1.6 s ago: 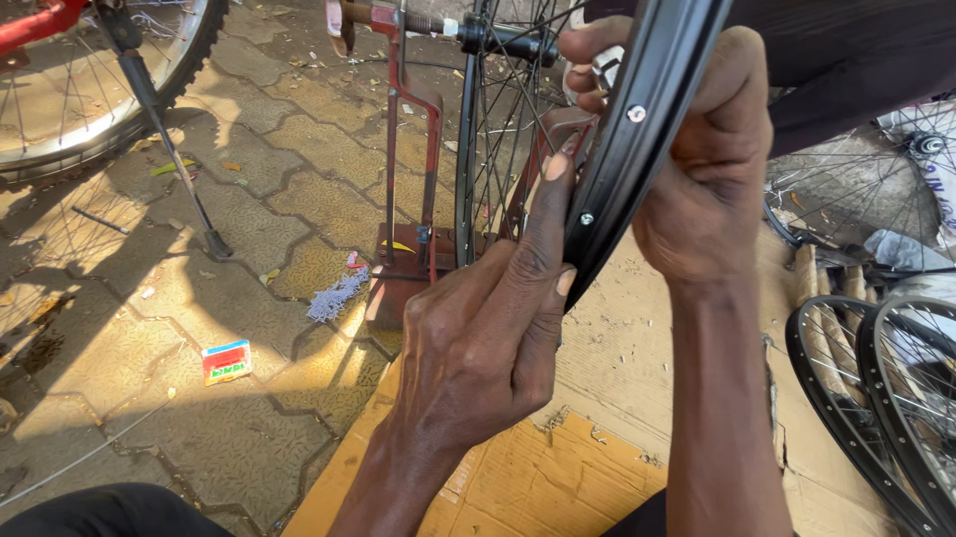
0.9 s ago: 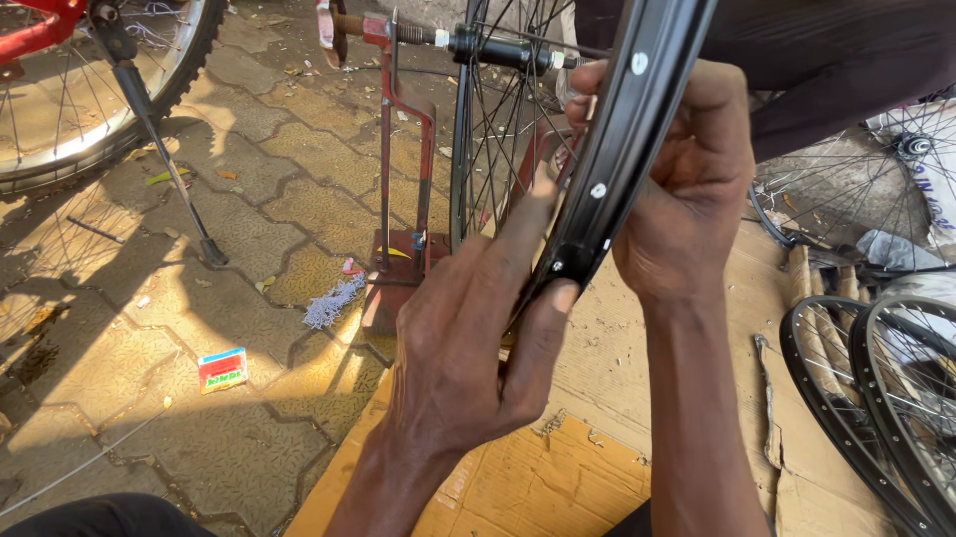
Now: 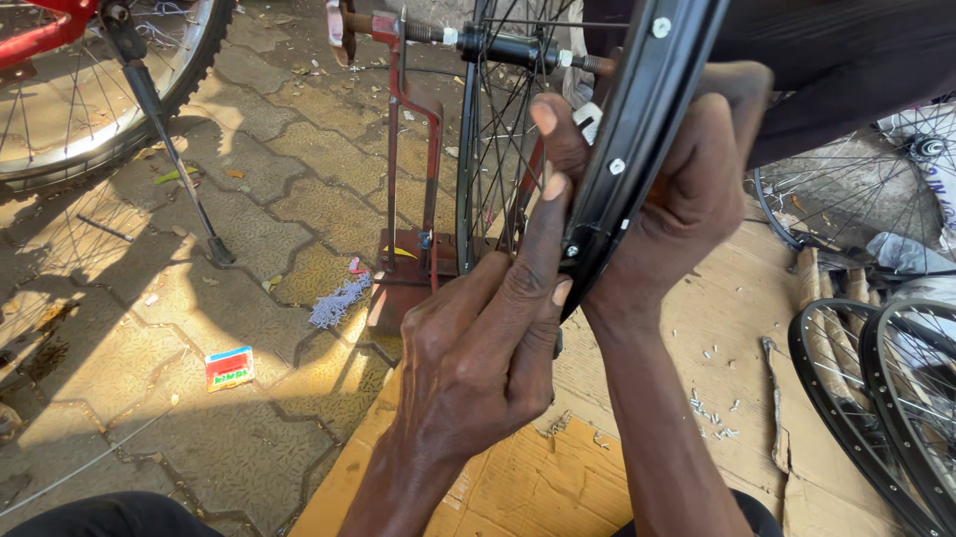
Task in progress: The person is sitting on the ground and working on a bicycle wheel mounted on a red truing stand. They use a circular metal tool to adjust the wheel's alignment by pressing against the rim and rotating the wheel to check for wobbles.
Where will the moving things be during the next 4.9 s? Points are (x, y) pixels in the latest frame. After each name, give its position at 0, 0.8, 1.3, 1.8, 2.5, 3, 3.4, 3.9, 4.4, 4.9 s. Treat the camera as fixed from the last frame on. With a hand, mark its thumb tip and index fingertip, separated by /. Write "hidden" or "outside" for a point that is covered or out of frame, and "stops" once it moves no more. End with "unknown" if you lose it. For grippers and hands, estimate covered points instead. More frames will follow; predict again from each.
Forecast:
black spoked bicycle wheel: (575, 134) (578, 141) (577, 203) (563, 206) (561, 224) (559, 217) (558, 209) (558, 202) (558, 214) (565, 213)
round metal spoke wrench: (589, 121) (565, 311) (557, 378) (560, 373) stops
left hand: (556, 280)/(549, 183) (551, 302)/(554, 217) (553, 192)/(530, 67) (468, 259)/(508, 286) (578, 285)/(507, 286) (576, 290)/(515, 291) (553, 293)/(502, 319) (539, 300)/(508, 313) (581, 271)/(524, 266) (579, 268)/(554, 246)
right hand: (527, 115)/(618, 145) (605, 188)/(627, 179) (538, 402)/(550, 391) (538, 395)/(552, 383) stops

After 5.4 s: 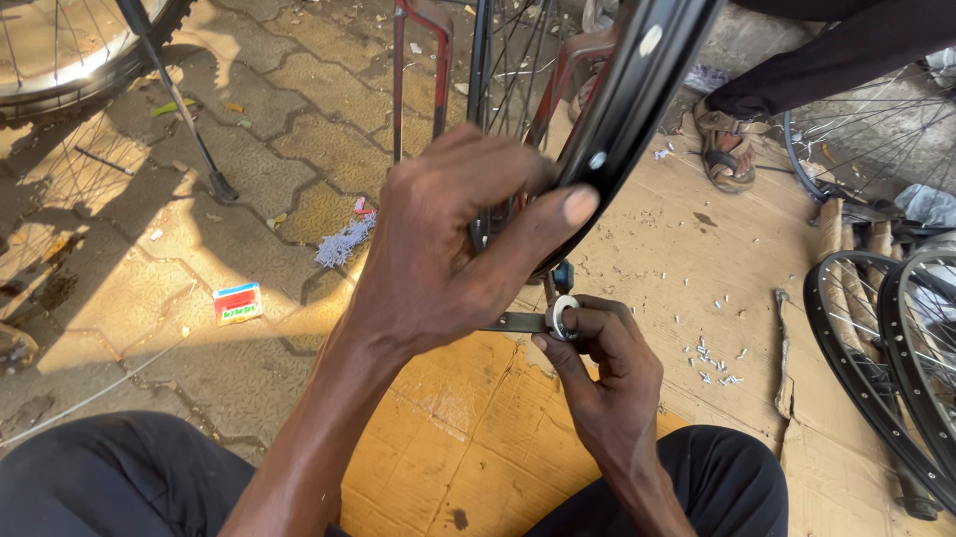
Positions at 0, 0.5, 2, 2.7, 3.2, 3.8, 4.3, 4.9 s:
black spoked bicycle wheel: (586, 104) (576, 88) (599, 45) (602, 45) (592, 46) (600, 47) (595, 51) (593, 34)
round metal spoke wrench: (563, 316) (579, 303) hidden hidden hidden hidden outside hidden
left hand: (582, 208)/(562, 215) (543, 281)/(511, 221) (540, 232)/(533, 125) (553, 228)/(555, 117) (558, 209)/(534, 104) (561, 210)/(567, 111) (553, 221)/(558, 134) (579, 196)/(552, 90)
right hand: (541, 342)/(553, 328) (562, 329)/(573, 312) outside outside outside outside outside outside

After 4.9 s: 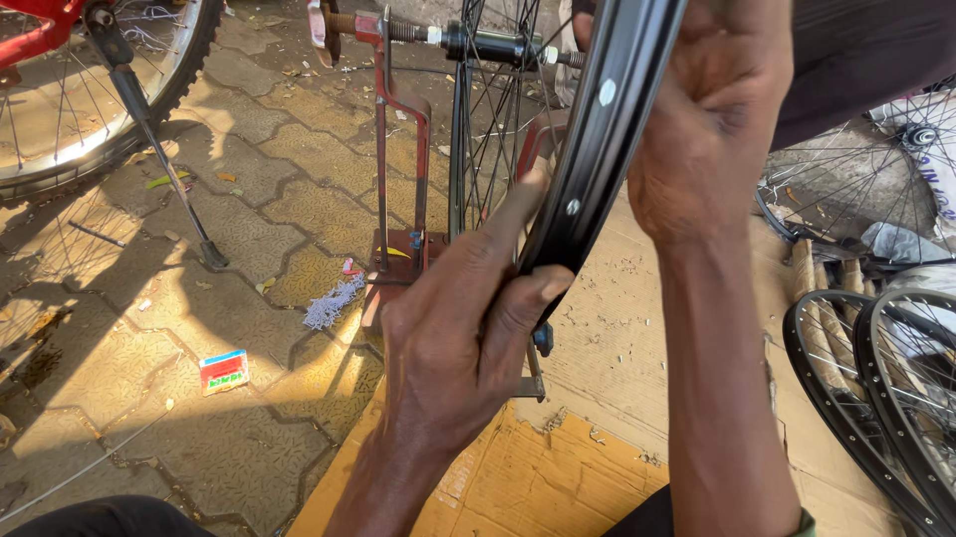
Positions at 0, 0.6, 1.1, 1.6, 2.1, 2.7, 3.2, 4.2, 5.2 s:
round metal spoke wrench: hidden hidden (597, 7) (581, 65) (577, 79) (588, 38) (584, 91) (563, 99) (570, 86)
left hand: (553, 270)/(523, 180) (545, 277)/(538, 189) (540, 277)/(536, 192) (545, 276)/(539, 190) (545, 279)/(537, 187) (537, 275)/(528, 191) (543, 276)/(541, 193) (549, 254)/(533, 159) (555, 256)/(544, 155)
right hand: (640, 51)/outside (574, 44)/(613, 30) (562, 35)/(649, 69) (564, 88)/(625, 70) (617, 65)/(582, 38) (545, 51)/(635, 101) (566, 122)/(631, 114) (575, 106)/(586, 50) (633, 113)/(613, 74)

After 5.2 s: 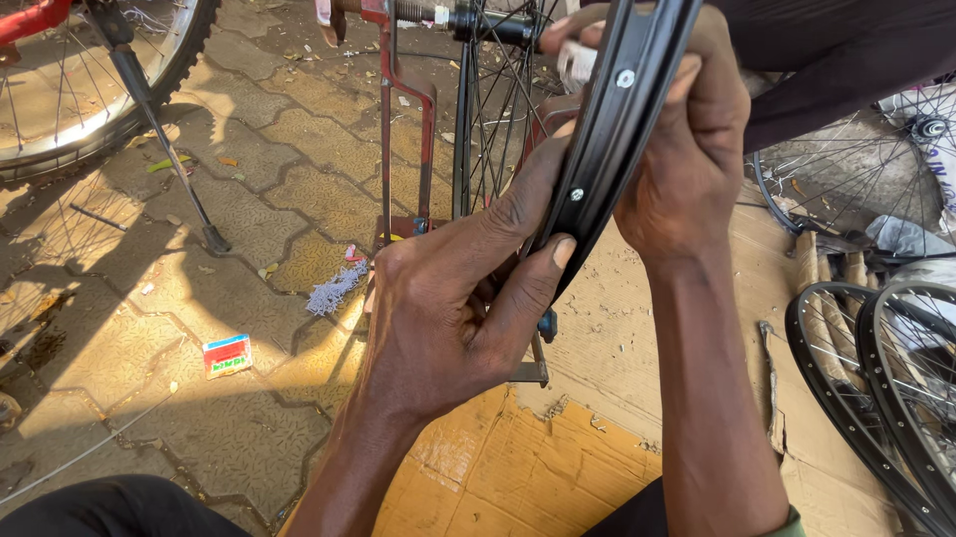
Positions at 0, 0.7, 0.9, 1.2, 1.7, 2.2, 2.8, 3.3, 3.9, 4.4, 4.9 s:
black spoked bicycle wheel: (568, 119) (571, 114) (569, 113) (568, 109) (558, 135) (545, 186) (551, 210) (553, 203) (551, 200) (549, 199) (541, 192)
round metal spoke wrench: (577, 64) (592, 53) (589, 63) (579, 170) (569, 277) (563, 341) (564, 341) (565, 341) (563, 339) (569, 343) (599, 323)
left hand: (559, 242)/(549, 137) (553, 259)/(530, 160) (551, 265)/(540, 169) (553, 262)/(549, 186) (546, 280)/(538, 182) (426, 283)/(443, 274) (535, 297)/(504, 271) (558, 294)/(516, 276) (556, 287)/(516, 278) (554, 286)/(514, 286) (430, 269)/(422, 291)
right hand: (643, 93)/(622, 51) (542, 74)/(628, 104) (604, 134)/(659, 107) (574, 145)/(627, 141) (589, 231)/(596, 225) (538, 372)/(557, 362) (540, 367)/(559, 357) (540, 369)/(556, 359) (540, 370)/(557, 358) (561, 361)/(568, 352) (595, 320)/(590, 316)

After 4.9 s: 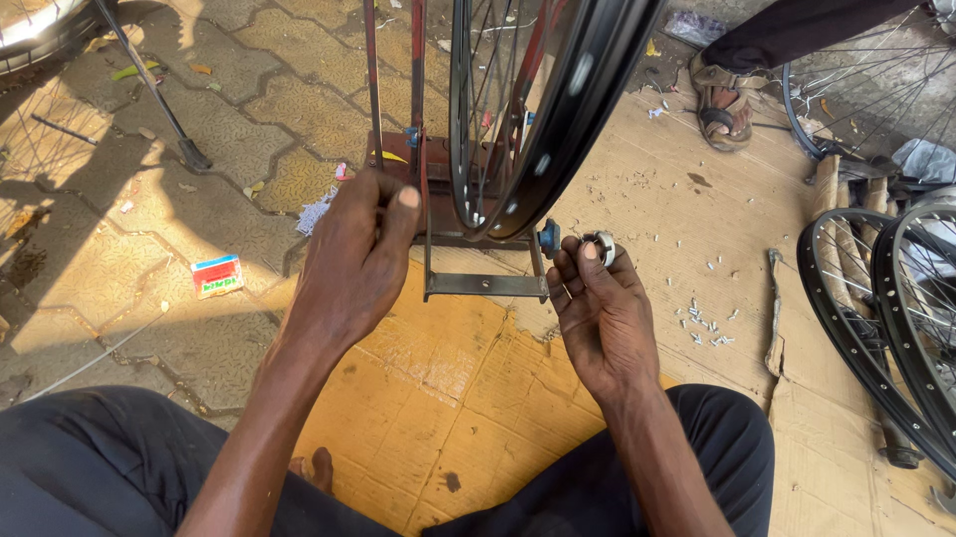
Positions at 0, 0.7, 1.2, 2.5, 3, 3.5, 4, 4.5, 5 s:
black spoked bicycle wheel: (541, 97) (541, 105) (541, 104) (551, 93) (585, 78) (516, 104) stops
round metal spoke wrench: (597, 249) (586, 253) (580, 261) (581, 268) (575, 274) (567, 279) stops
left hand: (418, 183)/(410, 210) (349, 178)/(377, 279) (350, 186)/(392, 247) (448, 95)/(446, 84) (525, 167)/(516, 22) (429, 177)/(462, 184) (516, 232)/(489, 213) (499, 235)/(478, 225) (511, 230)/(488, 211)
right hand: (593, 245)/(588, 242) (591, 245)/(577, 263) (583, 248)/(564, 270) (587, 254)/(566, 273) (578, 262)/(562, 278) (569, 265)/(556, 284) stops

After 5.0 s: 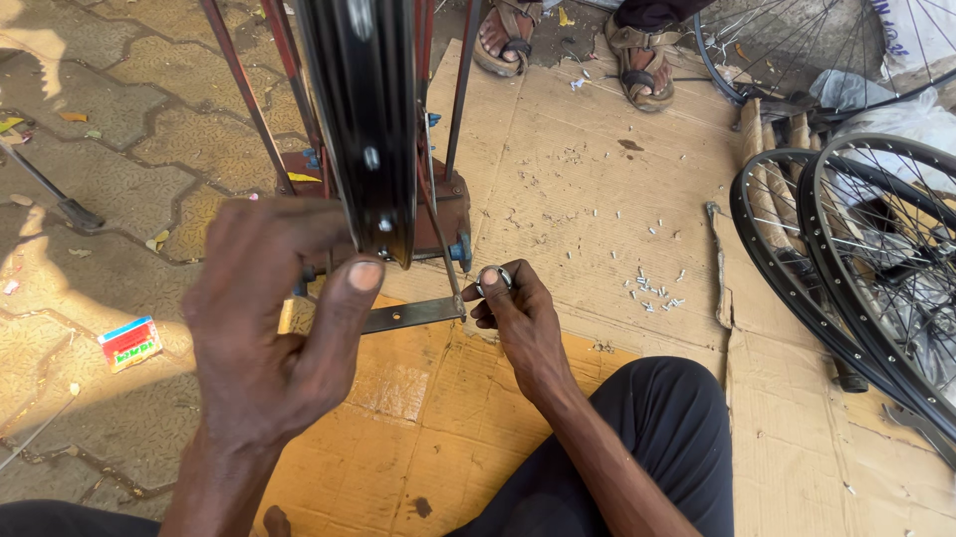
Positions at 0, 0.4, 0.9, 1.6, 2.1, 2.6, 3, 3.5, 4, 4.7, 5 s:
black spoked bicycle wheel: (363, 119) (355, 119) (350, 113) (332, 97) (339, 77) (380, 18) outside outside (405, 17) outside outside
round metal spoke wrench: (494, 280) (494, 280) (493, 282) (508, 262) (487, 249) (461, 154) hidden hidden hidden hidden outside
left hand: (387, 262)/(362, 244) (382, 267)/(364, 252) (383, 269)/(372, 252) (376, 280)/(365, 249) (378, 267)/(361, 242) (387, 208)/(360, 164) outside outside outside (403, 191)/(355, 97) (387, 76)/outside
right hand: (489, 270)/(485, 289) (488, 271)/(485, 292) (487, 272)/(485, 292) (479, 286)/(509, 263) (464, 282)/(511, 216) (436, 199)/(454, 105) outside outside outside outside outside

